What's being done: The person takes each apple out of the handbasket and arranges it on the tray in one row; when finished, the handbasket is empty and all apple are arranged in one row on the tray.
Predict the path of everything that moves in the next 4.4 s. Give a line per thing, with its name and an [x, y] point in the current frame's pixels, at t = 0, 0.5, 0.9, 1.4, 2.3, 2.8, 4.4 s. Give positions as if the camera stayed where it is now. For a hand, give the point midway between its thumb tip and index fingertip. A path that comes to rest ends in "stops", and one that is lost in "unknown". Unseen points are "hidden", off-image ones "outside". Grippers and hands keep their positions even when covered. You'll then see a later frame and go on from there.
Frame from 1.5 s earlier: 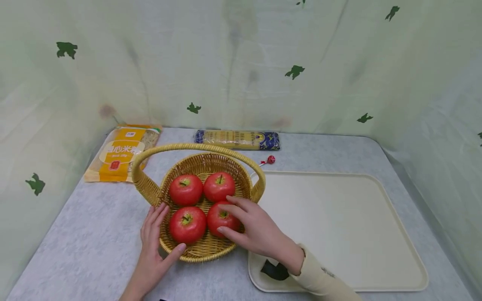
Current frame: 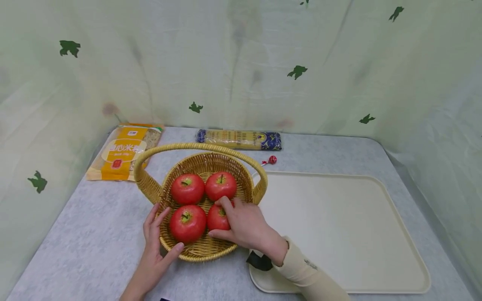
red apple: [223, 219] [222, 219] [221, 216] [222, 216] [254, 221] [277, 222] [288, 213]
right hand: [207, 219] [206, 219] [205, 215] [207, 214] [243, 219] [270, 217] [277, 208]

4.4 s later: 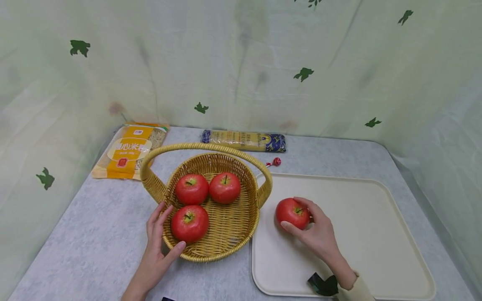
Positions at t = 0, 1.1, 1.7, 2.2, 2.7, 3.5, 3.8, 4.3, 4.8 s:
right hand: [281, 210] [275, 212] [275, 212] [280, 209] [270, 215] [219, 217] [203, 209] [187, 209] [182, 217]

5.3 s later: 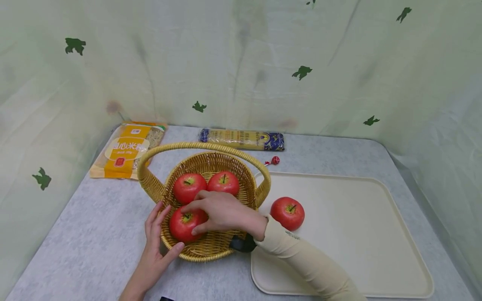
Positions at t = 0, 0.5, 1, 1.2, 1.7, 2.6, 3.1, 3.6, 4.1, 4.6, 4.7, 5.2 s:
red apple: [188, 224] [188, 224] [189, 227] [189, 227] [187, 227] [191, 229] [193, 227] [195, 223] [193, 219] [193, 214] [193, 214] [198, 220]
right hand: [180, 222] [181, 222] [182, 224] [181, 224] [176, 227] [179, 227] [179, 226] [180, 223] [178, 216] [178, 211] [178, 210] [183, 216]

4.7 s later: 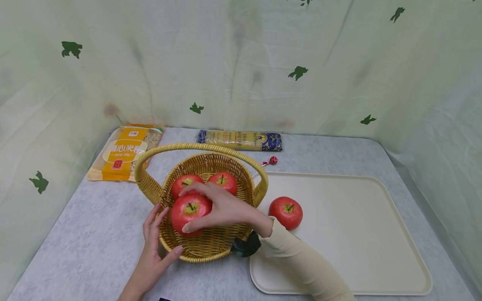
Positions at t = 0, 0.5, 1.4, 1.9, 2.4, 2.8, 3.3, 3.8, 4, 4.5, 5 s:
red apple: [191, 215] [196, 220] [238, 219] [277, 218] [314, 204] [325, 205] [326, 209] [322, 211] stops
right hand: [176, 211] [180, 217] [226, 215] [269, 214] [308, 201] [320, 200] [320, 201] [314, 202] stops

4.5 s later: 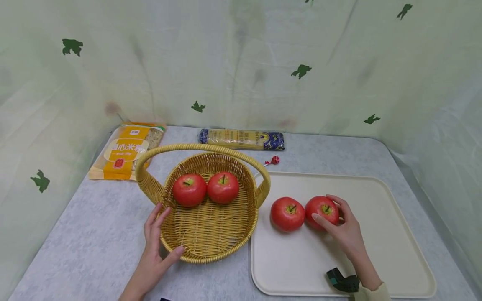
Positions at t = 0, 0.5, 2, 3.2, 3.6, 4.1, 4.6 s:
right hand: [314, 205] [314, 204] [305, 206] [203, 201] [193, 187] [200, 185] [206, 185]

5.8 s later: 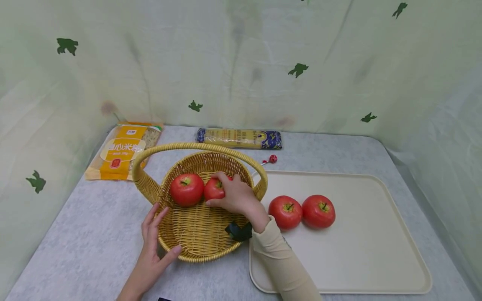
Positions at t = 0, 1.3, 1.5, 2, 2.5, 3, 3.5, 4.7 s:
red apple: [218, 190] [213, 190] [213, 190] [212, 192] [214, 201] [229, 220] [264, 219] [334, 196]
right hand: [202, 189] [198, 187] [198, 186] [197, 187] [199, 201] [216, 219] [254, 219] [329, 191]

